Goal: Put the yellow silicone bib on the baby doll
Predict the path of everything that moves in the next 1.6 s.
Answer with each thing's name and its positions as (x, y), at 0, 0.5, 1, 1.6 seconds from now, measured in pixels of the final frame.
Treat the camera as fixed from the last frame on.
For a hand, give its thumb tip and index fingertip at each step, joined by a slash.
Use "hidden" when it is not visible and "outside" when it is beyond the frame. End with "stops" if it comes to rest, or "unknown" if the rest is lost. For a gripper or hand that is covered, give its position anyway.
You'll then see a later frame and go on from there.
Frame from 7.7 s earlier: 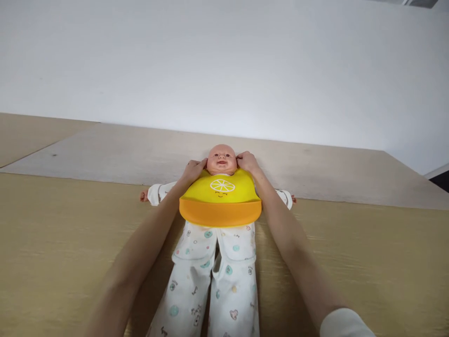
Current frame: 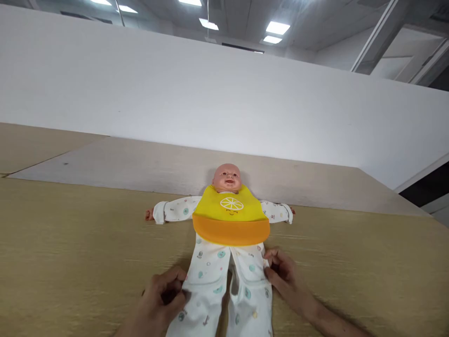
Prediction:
right hand: (261, 267)/(264, 263) (264, 278)/(267, 282) (273, 232)/(272, 234) (268, 235)/(272, 241)

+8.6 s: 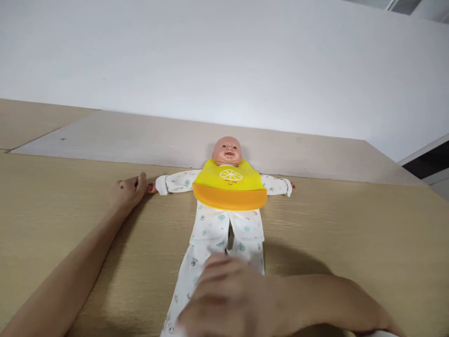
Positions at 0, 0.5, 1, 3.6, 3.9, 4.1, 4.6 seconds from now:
left hand: (145, 178)/(141, 191) (175, 204)/(164, 218) (175, 205)/(163, 219) unknown

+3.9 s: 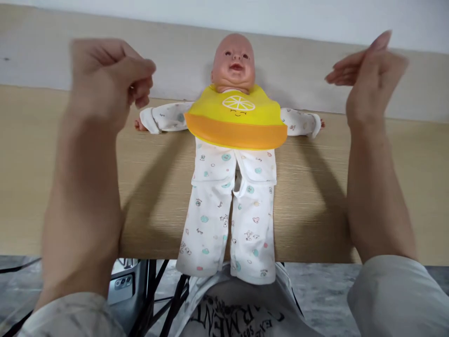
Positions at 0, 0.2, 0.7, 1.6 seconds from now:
left hand: (153, 77)/(139, 90) (138, 88)/(125, 94) (128, 120)/(123, 122) (126, 89)/(125, 85)
right hand: (385, 32)/(328, 75) (358, 77)/(325, 97) (336, 99)/(319, 110) (304, 90)/(302, 96)

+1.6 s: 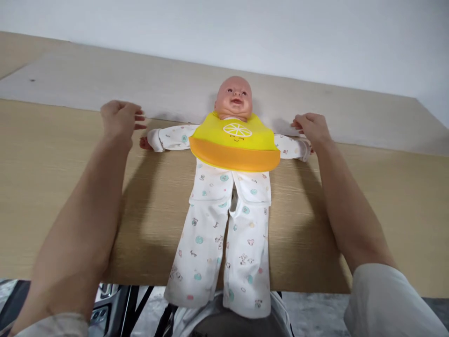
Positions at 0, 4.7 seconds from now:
yellow silicone bib: (236, 140) (258, 305)
baby doll in white pajamas: (232, 179) (249, 269)
left hand: (137, 111)/(137, 109) (217, 208)/(226, 212)
right hand: (295, 118)/(293, 123) (259, 182)/(263, 189)

